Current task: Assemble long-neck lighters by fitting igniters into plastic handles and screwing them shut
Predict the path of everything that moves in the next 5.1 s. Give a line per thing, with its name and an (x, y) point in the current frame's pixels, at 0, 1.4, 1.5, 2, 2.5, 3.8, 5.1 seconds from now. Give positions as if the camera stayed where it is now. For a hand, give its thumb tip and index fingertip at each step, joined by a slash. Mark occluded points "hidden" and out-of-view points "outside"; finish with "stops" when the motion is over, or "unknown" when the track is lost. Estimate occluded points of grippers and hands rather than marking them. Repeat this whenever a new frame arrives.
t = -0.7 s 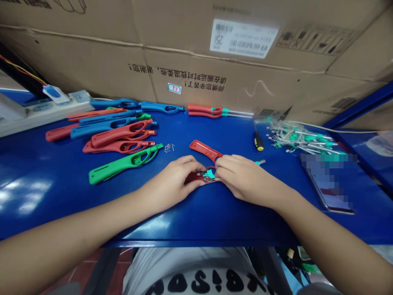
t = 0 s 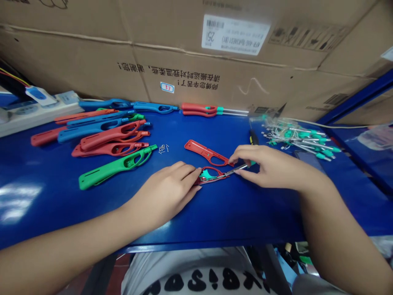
left hand: (199, 186)/(202, 174) (195, 181)/(197, 179) (195, 182)/(199, 178) (198, 184)/(202, 179) (198, 182)/(204, 177) (197, 181)/(208, 171) (206, 176)/(209, 175)
right hand: (238, 171)/(229, 168) (221, 177)/(233, 175) (217, 176)/(224, 176) (210, 174)/(222, 178) (252, 138)/(247, 128) (278, 132)/(273, 125) (223, 159)/(207, 150)

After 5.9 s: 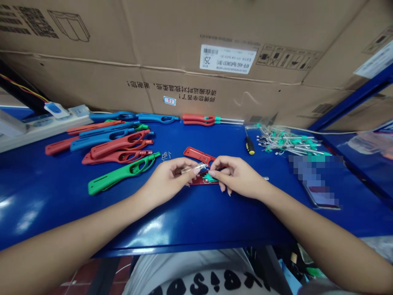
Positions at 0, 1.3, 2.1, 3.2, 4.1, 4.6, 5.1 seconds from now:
small igniter with wire: (198, 168) (197, 169) (198, 170) (200, 171) (200, 169) (193, 176) (193, 175)
left hand: (202, 171)/(202, 170) (202, 173)/(201, 171) (202, 174)/(205, 174) (205, 176)/(206, 170) (204, 174)/(206, 169) (194, 178)/(194, 177) (192, 179)/(196, 179)
right hand: (209, 173)/(211, 174) (210, 168)/(210, 172) (209, 170)/(209, 173) (205, 166)/(211, 172) (206, 166)/(210, 171) (213, 160)/(211, 166) (213, 162)/(210, 166)

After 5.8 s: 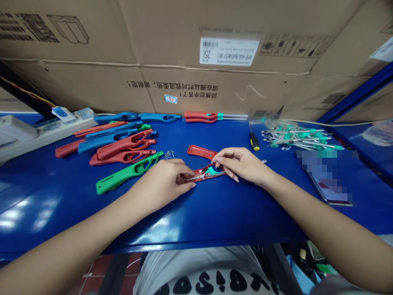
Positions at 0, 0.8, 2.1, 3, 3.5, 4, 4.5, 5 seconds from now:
red lighter body with green trigger and metal neck: (203, 175) (199, 176) (204, 174) (211, 171) stops
left hand: (193, 182)/(197, 179) (191, 180)/(198, 180) (196, 176)/(200, 176) (205, 189)/(217, 176) (206, 188)/(219, 176) (204, 184)/(217, 177) stops
right hand: (216, 160)/(213, 164) (216, 182)/(199, 180) (221, 172)/(219, 173) (225, 170)/(222, 175) (225, 171)/(223, 176) (232, 168)/(232, 170) (232, 165)/(231, 166) (220, 172)/(221, 175)

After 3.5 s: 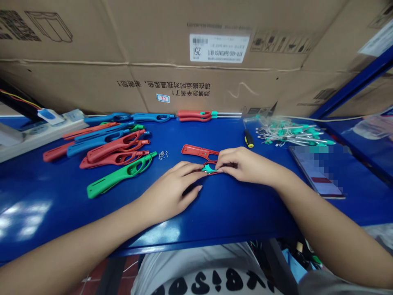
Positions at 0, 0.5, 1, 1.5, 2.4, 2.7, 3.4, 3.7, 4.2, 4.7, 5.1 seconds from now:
red handle cover half: (202, 152) (202, 152) (202, 152) (202, 152) (198, 159) (200, 165) (200, 169) (199, 167) (200, 165) (203, 172) (202, 177)
left hand: (200, 187)/(213, 175) (198, 184)/(211, 176) (197, 182)/(212, 175) (198, 183)/(212, 175) (191, 167)/(198, 153) (195, 175)/(198, 163) (193, 176)/(197, 166) (192, 176)/(198, 164) (194, 171)/(195, 168) (201, 180)/(203, 160) (201, 183)/(201, 180)
right hand: (219, 170)/(217, 175) (226, 167)/(226, 168) (226, 164)/(226, 165) (214, 171)/(215, 174) (217, 153)/(219, 153) (213, 168)/(209, 156) (213, 174)/(207, 163) (214, 174)/(207, 163) (213, 168)/(217, 167) (214, 164)/(216, 169) (213, 176)/(211, 178)

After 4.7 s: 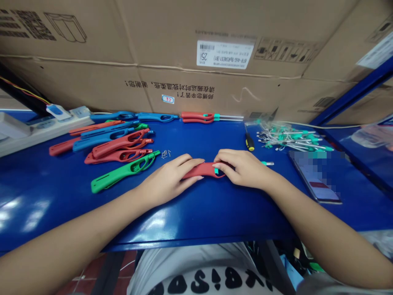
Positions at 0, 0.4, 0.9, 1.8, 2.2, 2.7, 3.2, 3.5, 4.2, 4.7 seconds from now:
red lighter body with green trigger and metal neck: (205, 170) (203, 176) (205, 173) (197, 165) (196, 172) (196, 170) (206, 174) (204, 173) (206, 176) (215, 174)
red handle cover half: (205, 172) (203, 176) (205, 173) (197, 165) (196, 173) (196, 171) (206, 175) (204, 174) (206, 177) (215, 175)
black and yellow screwdriver: (249, 139) (249, 139) (249, 139) (249, 139) (249, 139) (249, 139) (248, 141) (211, 140) (192, 153) (227, 147)
small metal screw: hidden hidden hidden hidden hidden hidden hidden hidden (169, 150) (196, 163)
left hand: (203, 179)/(206, 160) (203, 182)/(203, 180) (200, 180)/(197, 178) (200, 170)/(189, 180) (201, 166)/(202, 183) (201, 175)/(187, 185) (198, 180)/(207, 166) (190, 179)/(194, 170) (197, 186)/(206, 175) (200, 176)/(204, 166)
right hand: (215, 164)/(217, 169) (214, 176)/(213, 178) (219, 173)/(218, 174) (226, 159)/(227, 158) (226, 160)/(223, 161) (217, 166)/(219, 171) (243, 145)/(244, 137) (228, 143)/(216, 139) (213, 156)/(201, 153) (245, 131)/(237, 140)

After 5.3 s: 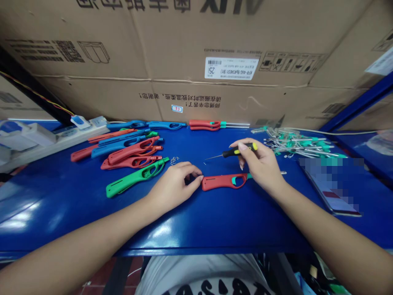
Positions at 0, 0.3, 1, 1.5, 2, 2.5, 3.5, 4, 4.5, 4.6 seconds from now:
black and yellow screwdriver: (230, 153) (230, 155) (234, 155) (235, 156) (234, 158) (217, 155) (221, 158) (219, 161) (214, 159) (214, 161)
small metal screw: (204, 163) (200, 162) (202, 168) (201, 172) (202, 174) (206, 181) stops
left hand: (201, 177)/(203, 179) (201, 175)/(203, 166) (204, 170)/(204, 171) (205, 174)/(207, 167) (206, 178)/(208, 169) (210, 188)/(214, 179) (205, 191)/(211, 182) stops
right hand: (238, 144)/(232, 148) (239, 145)/(231, 150) (250, 138)/(238, 145) (251, 139)/(240, 147) (249, 140)/(239, 149) (216, 161)/(215, 129) (217, 161)/(222, 131) (216, 167)/(220, 136) (213, 173)/(211, 130) (213, 173)/(208, 135)

